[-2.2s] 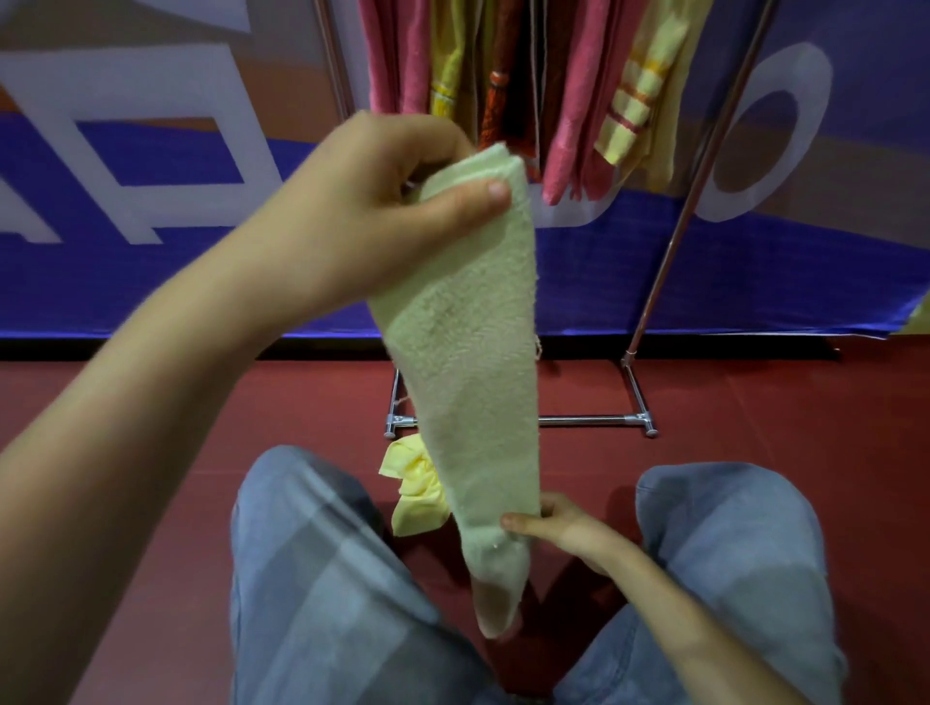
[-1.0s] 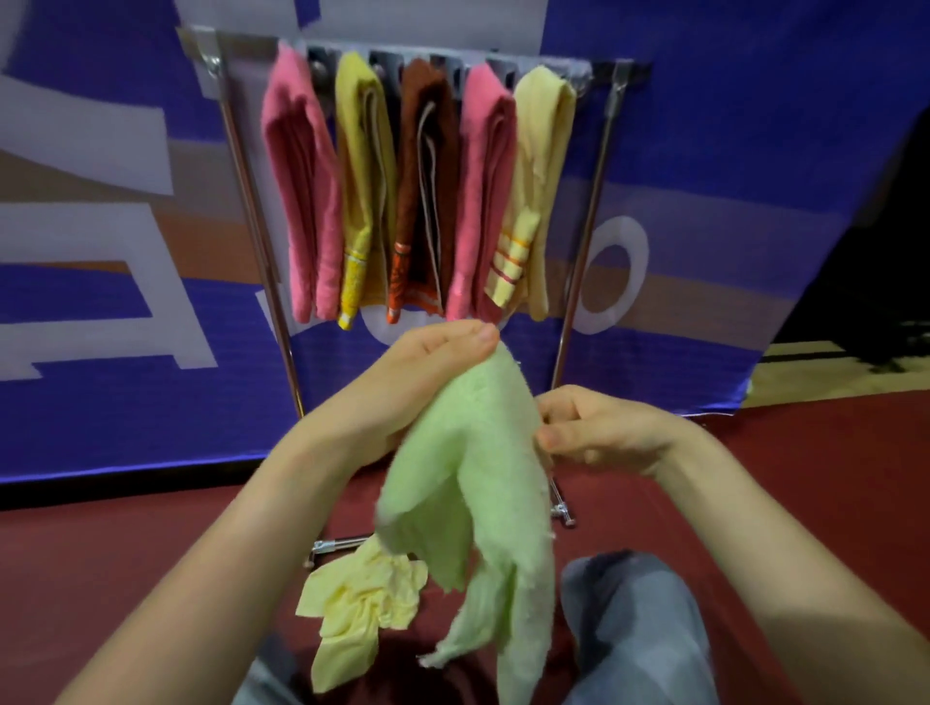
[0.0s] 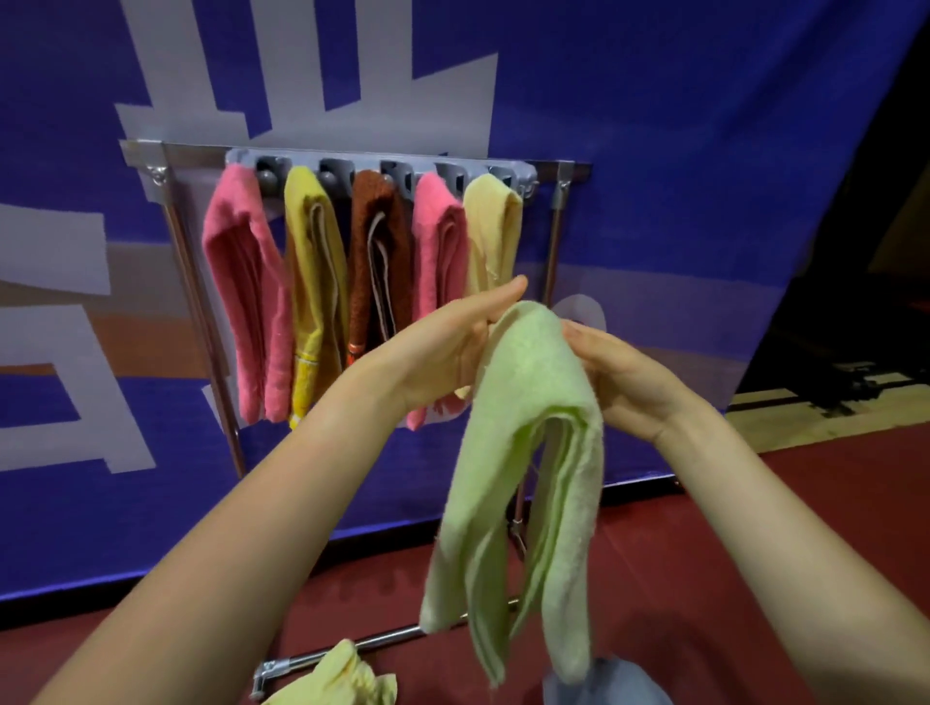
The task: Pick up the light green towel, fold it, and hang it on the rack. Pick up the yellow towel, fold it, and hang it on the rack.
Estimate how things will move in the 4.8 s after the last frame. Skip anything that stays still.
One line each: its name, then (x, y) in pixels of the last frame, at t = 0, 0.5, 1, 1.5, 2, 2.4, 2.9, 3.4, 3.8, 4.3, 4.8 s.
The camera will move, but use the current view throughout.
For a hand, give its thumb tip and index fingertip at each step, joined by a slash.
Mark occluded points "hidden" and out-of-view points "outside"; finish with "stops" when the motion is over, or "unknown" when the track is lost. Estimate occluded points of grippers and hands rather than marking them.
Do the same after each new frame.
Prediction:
light green towel: (523, 458) (558, 316) (582, 273) (544, 258) (538, 272) (535, 285) stops
plain pale yellow towel: (337, 680) (337, 680) (337, 680) (337, 680) (337, 680) (337, 680) (337, 680) (337, 680) (337, 680) (336, 657) (365, 588)
left hand: (529, 282)/(557, 336) (562, 180)/(588, 229) (568, 191)/(570, 207) (525, 142)/(532, 160) (526, 194)/(514, 194) (519, 333)/(528, 327) (442, 474)/(457, 479) (355, 651)/(349, 662) (345, 704)/outside (353, 694)/(351, 701) (364, 601)/(358, 598)
right hand: (558, 334)/(525, 346) (585, 217)/(556, 228) (599, 181)/(584, 194) (559, 159)/(552, 166) (552, 206)/(547, 217) (555, 353)/(544, 345) (481, 487)/(469, 480) (404, 607)/(394, 604) (395, 637)/(386, 634) (403, 636)/(393, 633) (394, 603)/(399, 588)

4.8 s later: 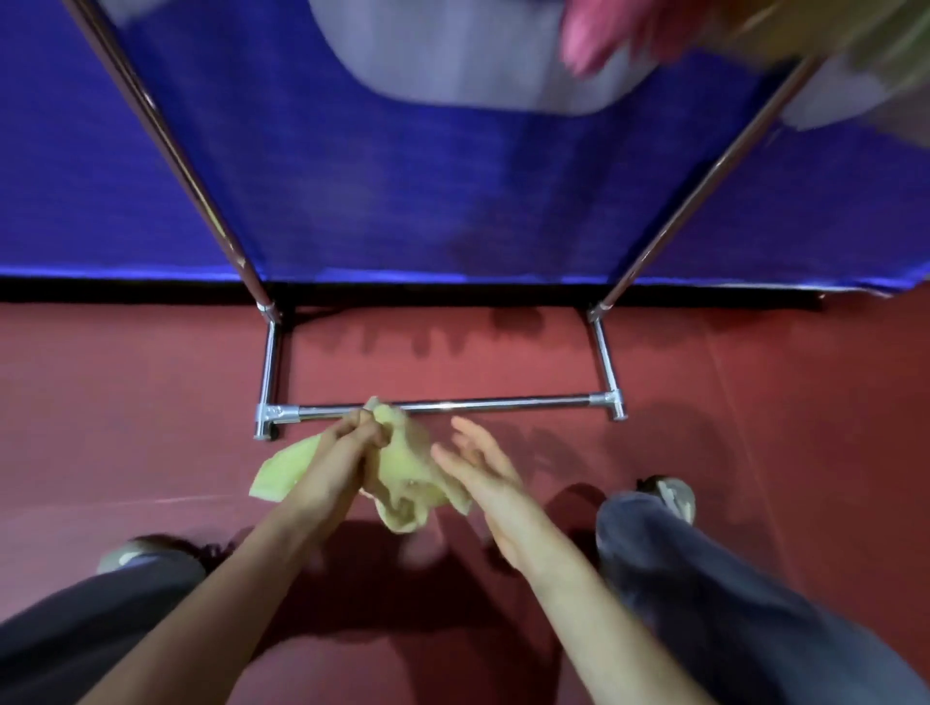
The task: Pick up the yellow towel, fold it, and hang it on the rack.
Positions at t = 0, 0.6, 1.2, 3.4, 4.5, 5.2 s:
right hand: (437, 458)/(446, 421) (767, 475)/(744, 603) unknown

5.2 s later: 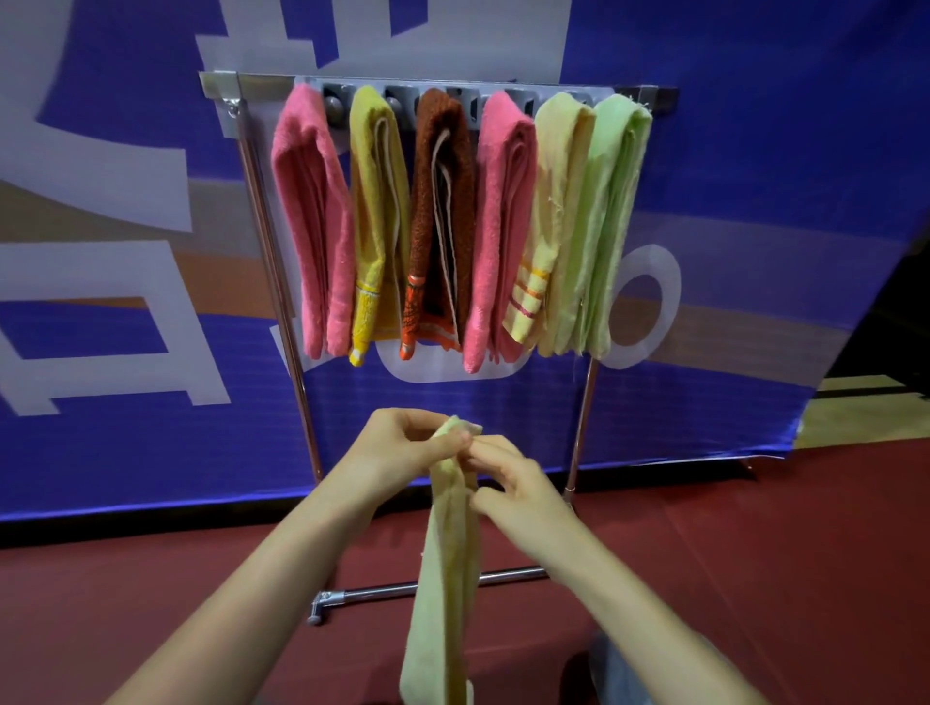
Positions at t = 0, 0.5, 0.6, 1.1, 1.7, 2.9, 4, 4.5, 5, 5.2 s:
plain pale yellow towel: (445, 574) (456, 573) (457, 576) (451, 592) (464, 552) (435, 562) (400, 574) (488, 591) (439, 561) (456, 582)
left hand: (472, 432)/(483, 427) (429, 484)/(474, 475) (422, 490)/(474, 487) (390, 494)/(401, 506) (397, 421)/(422, 430) (417, 413)/(440, 416) (324, 442)/(300, 463) (468, 412)/(508, 444) (457, 377)/(452, 426) (452, 406)/(465, 466)
right hand: (466, 490)/(428, 439) (458, 496)/(456, 440) (456, 521)/(447, 464) (491, 510)/(503, 511) (504, 408)/(518, 428) (461, 459)/(451, 453) (453, 567)/(441, 571) (451, 463)/(435, 479) (532, 542)/(484, 552) (538, 465)/(474, 465)

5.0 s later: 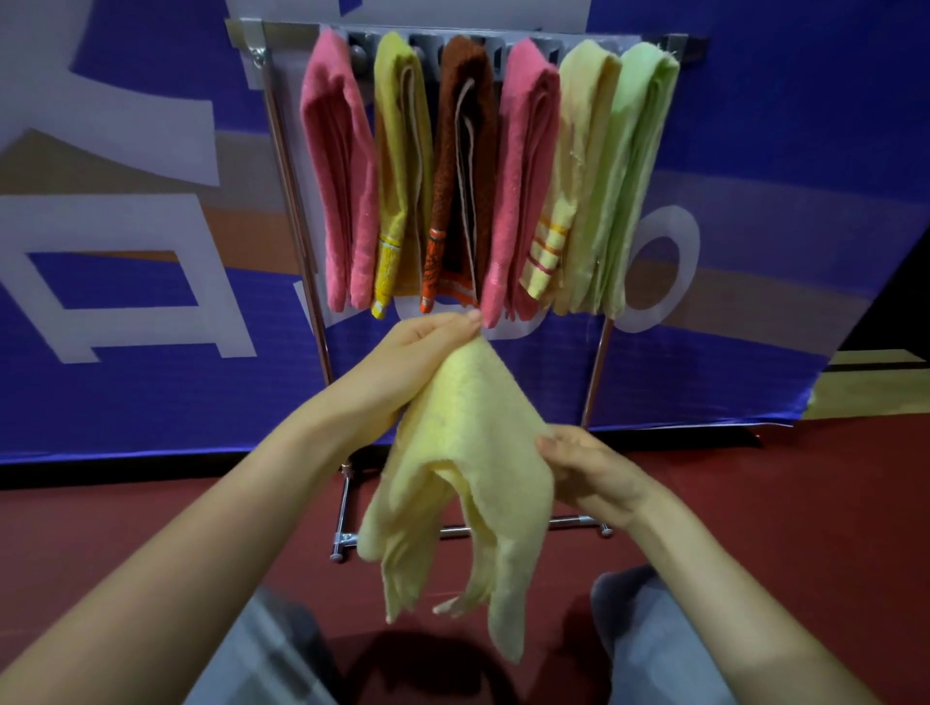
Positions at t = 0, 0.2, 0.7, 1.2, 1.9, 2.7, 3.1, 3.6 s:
plain pale yellow towel: (465, 465) (480, 482) (515, 472) (403, 377) (369, 214) (307, 45) (310, 42) hidden
left hand: (482, 309)/(478, 351) (477, 336)/(488, 391) (502, 312)/(549, 338) (429, 209)/(458, 239) (365, 134)/(382, 158) outside/(306, 50) outside unknown
right hand: (548, 445)/(503, 463) (557, 375)/(497, 385) (541, 337)/(476, 343) (443, 227)/(398, 248) (405, 190)/(386, 209) outside/(341, 43) (354, 31)/(337, 31) unknown

